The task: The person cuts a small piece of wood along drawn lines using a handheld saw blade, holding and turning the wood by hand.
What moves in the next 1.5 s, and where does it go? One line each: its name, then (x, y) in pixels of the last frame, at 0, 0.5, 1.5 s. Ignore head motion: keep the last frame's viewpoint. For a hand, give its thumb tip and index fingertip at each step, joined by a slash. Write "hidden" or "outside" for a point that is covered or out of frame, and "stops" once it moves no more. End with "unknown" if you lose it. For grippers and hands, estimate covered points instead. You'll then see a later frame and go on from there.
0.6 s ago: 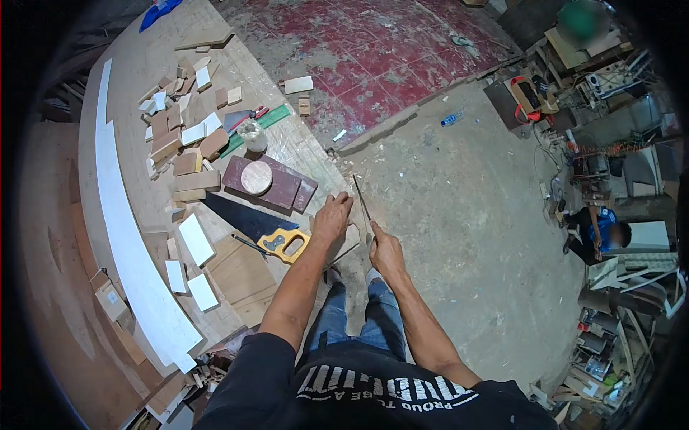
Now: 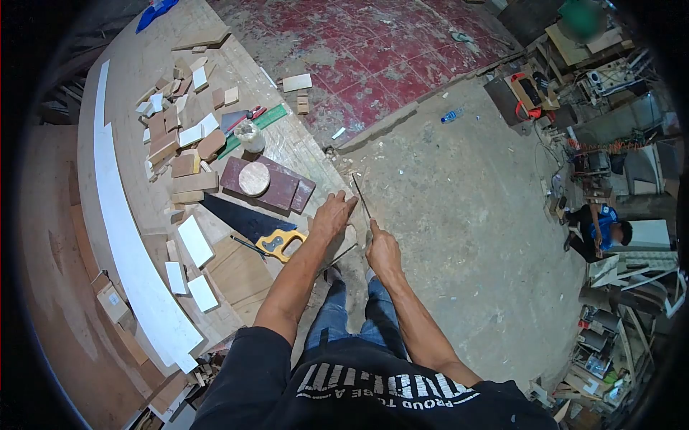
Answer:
thin handheld saw blade: (362, 200) (359, 193) (352, 183)
right hand: (375, 241)/(375, 219) (369, 232)/(369, 212) (366, 217)/(362, 201)

